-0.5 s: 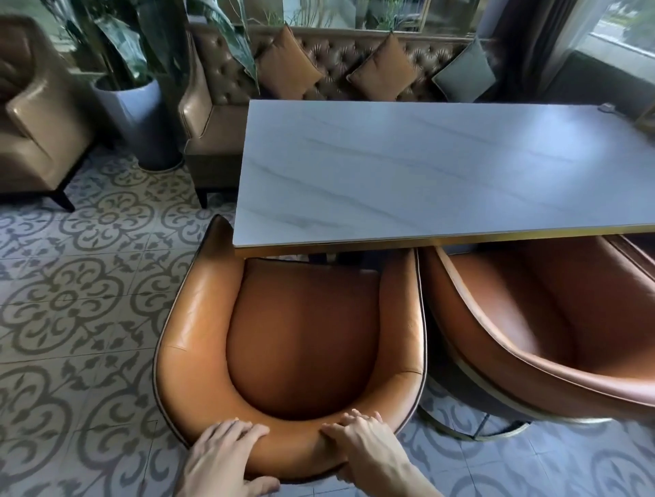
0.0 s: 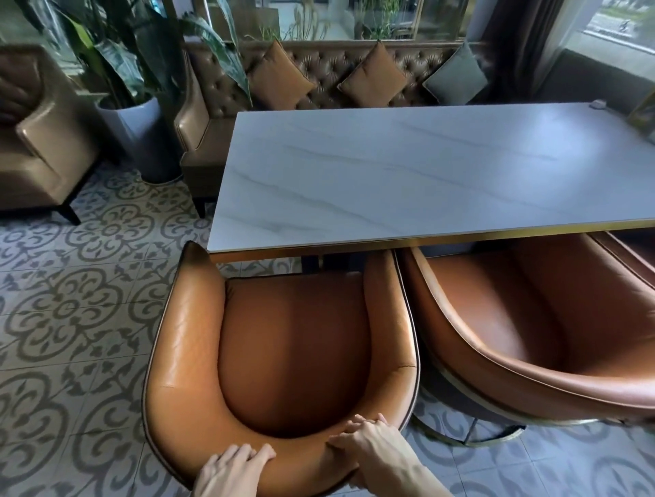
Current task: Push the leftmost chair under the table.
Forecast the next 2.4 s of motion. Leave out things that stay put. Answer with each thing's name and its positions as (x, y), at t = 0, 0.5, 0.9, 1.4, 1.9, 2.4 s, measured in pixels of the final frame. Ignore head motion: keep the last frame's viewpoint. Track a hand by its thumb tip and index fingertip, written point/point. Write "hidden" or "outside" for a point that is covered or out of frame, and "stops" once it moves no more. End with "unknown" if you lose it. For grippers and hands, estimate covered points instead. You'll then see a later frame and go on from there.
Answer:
orange leather tub chair: (290, 367) (300, 374) (290, 361) (281, 349) (284, 343) (289, 343)
left hand: (294, 486)/(283, 433) outside/(280, 444) (262, 492)/(272, 433) (241, 470)/(252, 416) (263, 472)/(267, 420) (264, 470)/(267, 419)
right hand: (342, 446)/(325, 433) (365, 496)/(350, 424) outside/(347, 445) (334, 458)/(326, 402) (324, 460)/(327, 404) (326, 460)/(327, 404)

